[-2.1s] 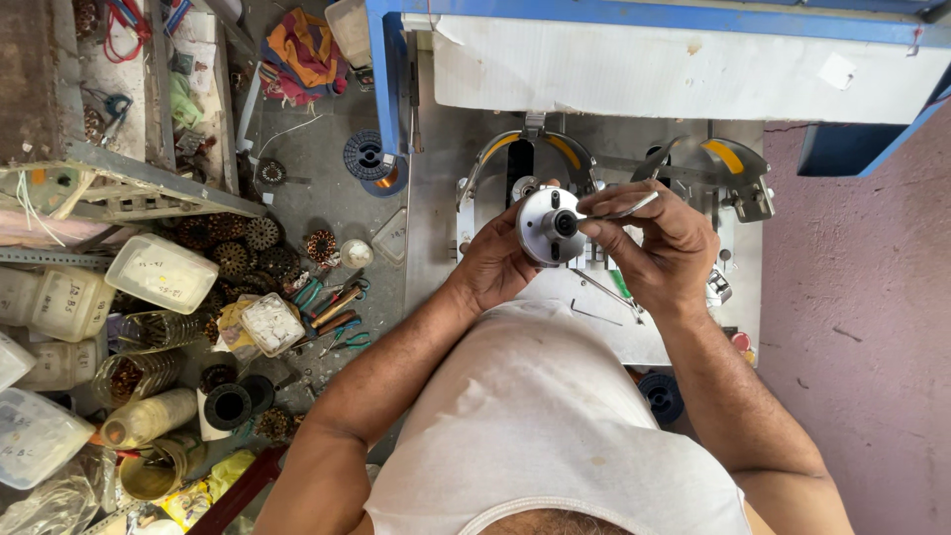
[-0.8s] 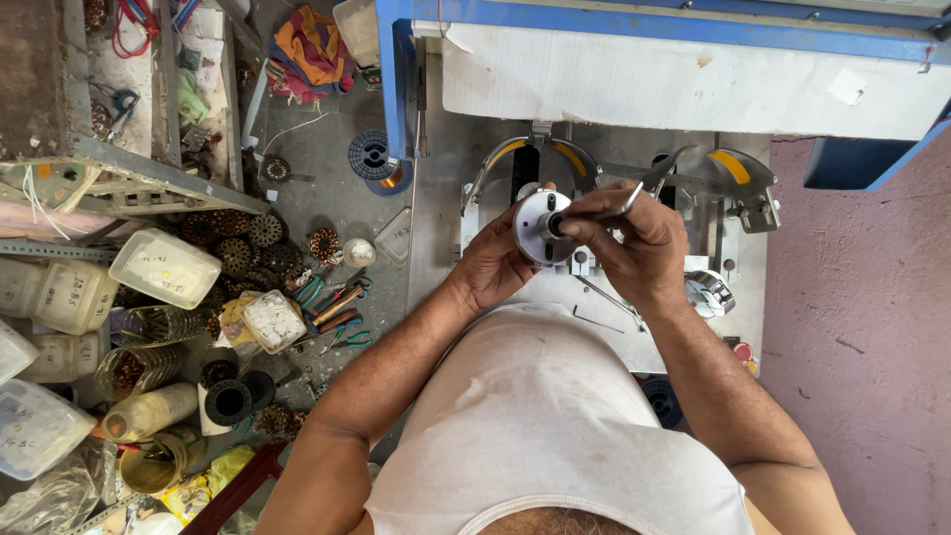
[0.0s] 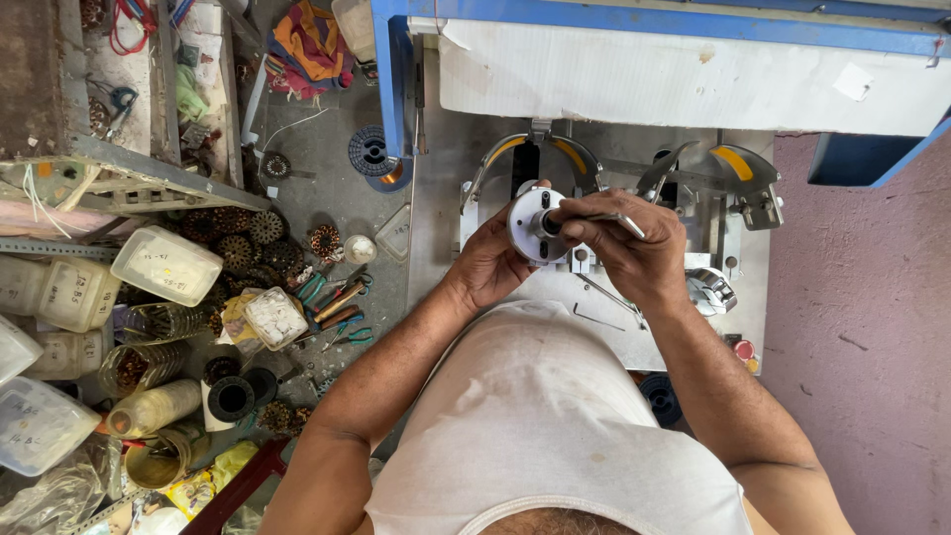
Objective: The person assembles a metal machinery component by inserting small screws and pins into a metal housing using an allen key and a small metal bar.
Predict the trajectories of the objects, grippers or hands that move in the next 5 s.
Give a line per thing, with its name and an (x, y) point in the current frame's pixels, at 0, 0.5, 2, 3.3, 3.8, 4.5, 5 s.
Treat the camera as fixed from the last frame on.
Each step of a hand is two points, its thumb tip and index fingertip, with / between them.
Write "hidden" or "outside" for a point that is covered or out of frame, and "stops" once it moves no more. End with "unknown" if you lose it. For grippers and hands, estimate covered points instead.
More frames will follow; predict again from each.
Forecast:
round steel housing with jaws: (539, 224) (541, 224) (534, 233) (535, 224) (529, 232) stops
large allen key: (612, 220) (594, 225) (606, 231) (545, 278) (597, 237) (603, 238) (577, 254)
left hand: (523, 224)/(542, 188) (523, 221)/(545, 187) (516, 199)/(536, 195) (514, 176)/(519, 191) (521, 184)/(529, 194) (529, 196)/(539, 200) (519, 191)/(526, 199)
right hand: (568, 230)/(574, 214) (559, 222)/(571, 214) (592, 247)/(571, 231) (546, 256)/(533, 256) (596, 248)/(577, 232) (582, 249)/(569, 222) (562, 262)/(564, 246)

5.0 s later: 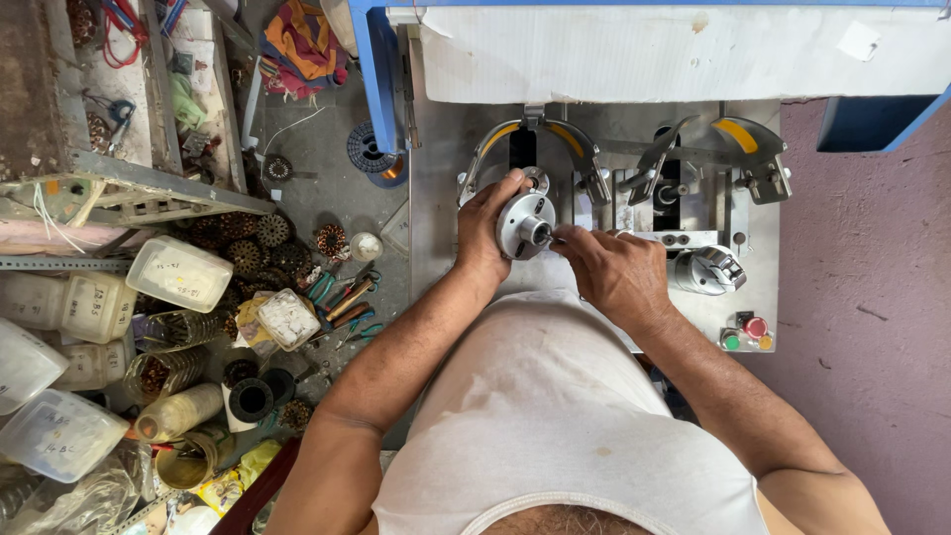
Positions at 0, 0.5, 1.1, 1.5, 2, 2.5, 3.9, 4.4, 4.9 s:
round steel housing with jaws: (526, 226) (530, 233) (580, 226) (566, 232) (560, 238) (556, 231) (579, 212) (579, 201) (587, 208)
large allen key: (576, 238) (599, 244) (638, 262) (607, 268) (619, 261) (618, 261) (561, 283) stops
left hand: (515, 177)/(522, 185) (526, 175)/(535, 194) (607, 289)/(560, 179) (601, 265)/(554, 172) (583, 279)/(577, 187) (582, 278)/(566, 177) (568, 155)/(611, 185) (555, 139)/(616, 173) (560, 148)/(621, 170)
right hand: (562, 247)/(563, 231) (580, 246)/(578, 218) (571, 273)/(609, 216) (563, 276)/(599, 230) (575, 273)/(590, 245) (570, 271)/(586, 238) unknown

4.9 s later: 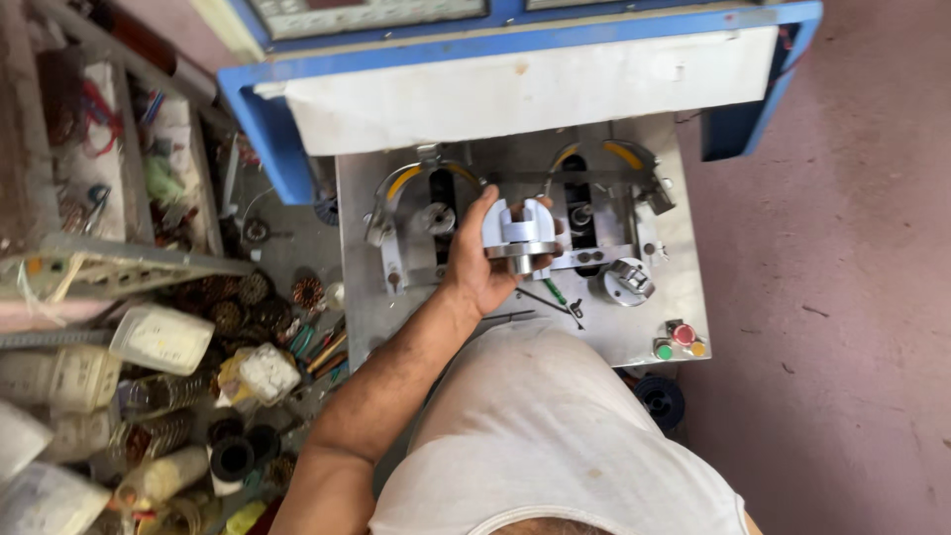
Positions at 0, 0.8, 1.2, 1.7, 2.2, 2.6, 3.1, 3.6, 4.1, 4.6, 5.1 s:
round steel housing with jaws: (520, 238) (516, 256) (517, 249) (490, 258) (489, 277) (481, 267) (502, 287) (501, 303) (501, 301) (509, 257) (528, 268)
flat worn yellowish metal bar: hidden (530, 261) (503, 257) (608, 236) (547, 277) (563, 287) (561, 284) (534, 262) stops
left hand: (488, 186)/(546, 201) (492, 199)/(547, 219) (489, 206)/(536, 220) (466, 208)/(520, 226) (448, 224)/(520, 242) (440, 209)/(516, 230) (472, 226)/(534, 240) (486, 245)/(527, 232) (490, 245)/(532, 241) (473, 219)/(510, 215) (511, 278)/(521, 239)
right hand: (857, 197)/(917, 181) (574, 263)/(577, 259) (546, 257)/(560, 238) (611, 255)/(652, 234) (547, 299)/(547, 296) (587, 295)/(573, 276) (571, 278)/(569, 267) (508, 311)/(499, 225) (514, 303)/(514, 223) (515, 300)/(523, 236) (575, 266)/(550, 237)

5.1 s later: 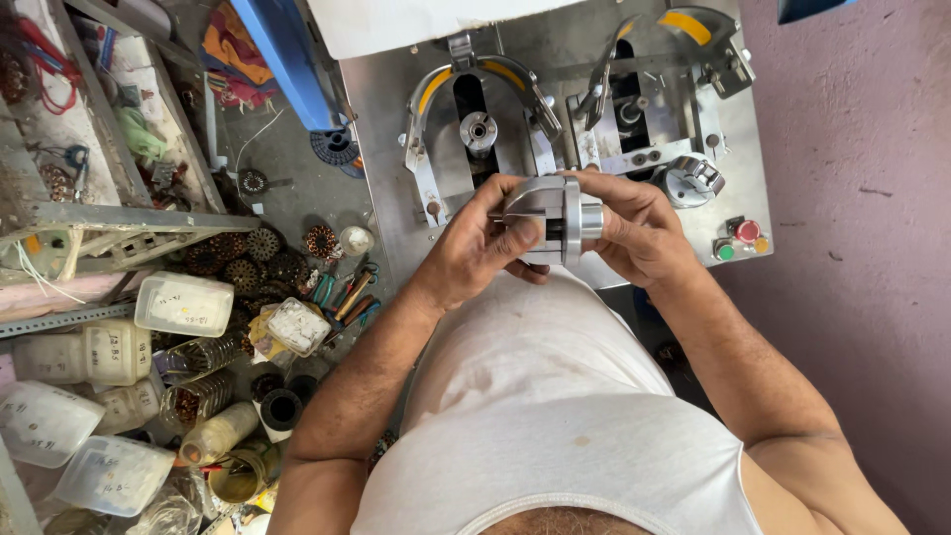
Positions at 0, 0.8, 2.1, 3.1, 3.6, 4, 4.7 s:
round steel housing with jaws: (550, 220) (540, 219) (499, 225) (529, 218) (521, 259) (524, 262) (529, 261)
large allen key: hidden hidden (559, 233) (552, 286) (628, 261) (630, 283) (632, 282)
left hand: (533, 238)/(538, 187) (529, 245)/(532, 204) (479, 240)/(491, 203) (548, 235)/(529, 189) (547, 281)/(534, 238) (546, 283)/(541, 242) (548, 281)/(543, 243)
right hand: (603, 212)/(571, 180) (592, 221)/(560, 178) (552, 233)/(553, 218) (508, 244)/(562, 173) (559, 268)/(554, 230) stops

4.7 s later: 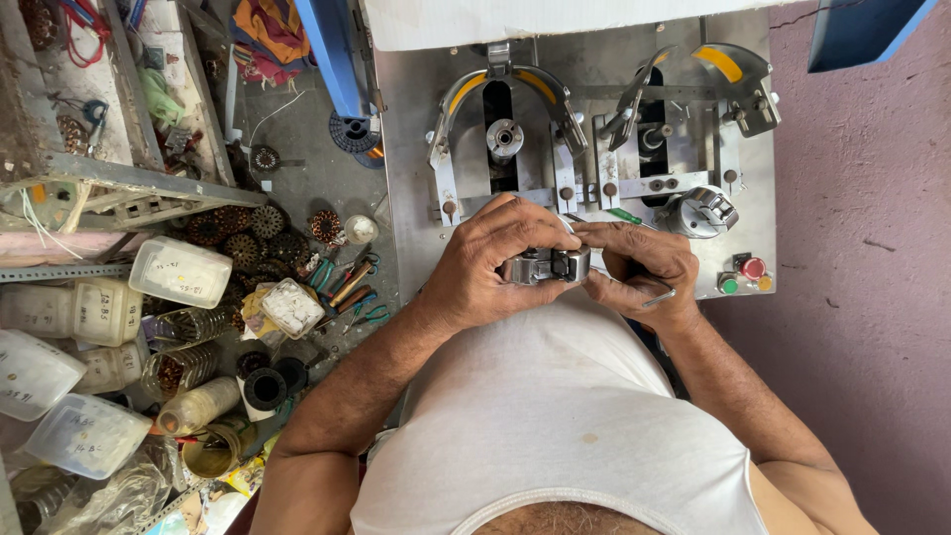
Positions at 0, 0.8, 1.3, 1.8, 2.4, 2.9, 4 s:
round steel housing with jaws: (551, 265) (508, 195) (513, 193) (515, 193) (525, 207) (521, 214) (557, 234)
large allen key: (654, 297) (596, 203) (644, 184) (637, 184) (608, 219) (633, 191) (691, 245)
left hand: (570, 288)/(570, 248) (513, 187)/(519, 172) (504, 175)/(515, 176) (518, 181)/(518, 163) (526, 195)/(531, 189) (528, 210)/(525, 191) (580, 287)/(558, 196)
right hand: (581, 274)/(584, 236) (611, 216)/(598, 192) (595, 223)/(563, 214) (609, 229)/(582, 209) (591, 230)/(583, 226) (586, 243)/(591, 228) (618, 238)/(598, 195)

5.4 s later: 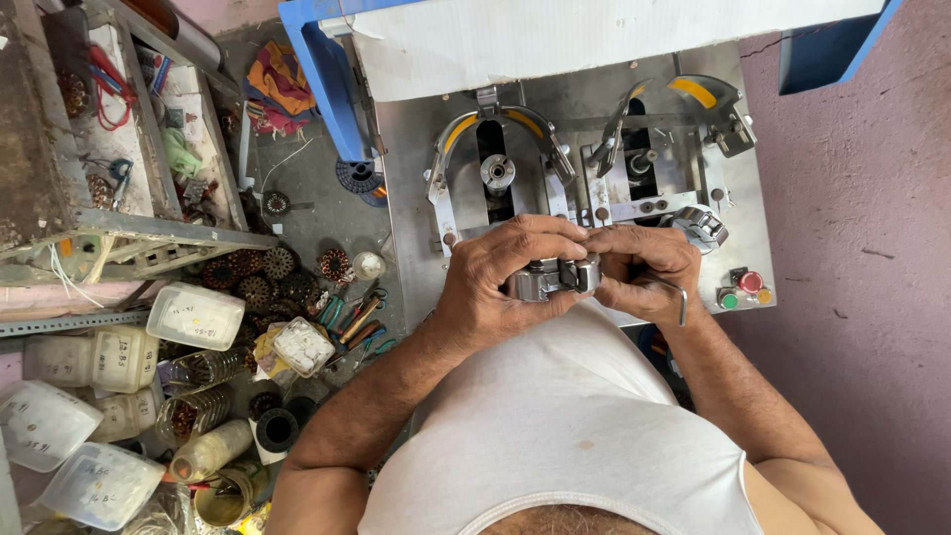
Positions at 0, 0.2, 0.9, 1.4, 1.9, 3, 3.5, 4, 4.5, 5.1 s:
round steel housing with jaws: (553, 275) (553, 275) (550, 275) (506, 234) (502, 220) (509, 222) (510, 236) (517, 253) (507, 239) (524, 262)
large allen key: (673, 294) (673, 293) (669, 293) (605, 234) (629, 217) (618, 212) (603, 221) (587, 243) (582, 248) hidden
left hand: (585, 297)/(578, 258) (585, 297)/(577, 257) (580, 299)/(574, 257) (518, 243)/(527, 206) (486, 206)/(516, 205) (497, 208)/(521, 207) (502, 220)/(530, 215) (515, 247)/(551, 240) (521, 254)/(523, 212) (556, 317)/(534, 205)
right hand: (589, 284)/(590, 246) (589, 284)/(590, 246) (584, 284)/(584, 243) (585, 246)/(590, 201) (569, 259)/(559, 251) (581, 265)/(555, 240) (573, 269)/(570, 255) (571, 293)/(579, 283) (562, 274)/(567, 266) (558, 279)/(545, 212)

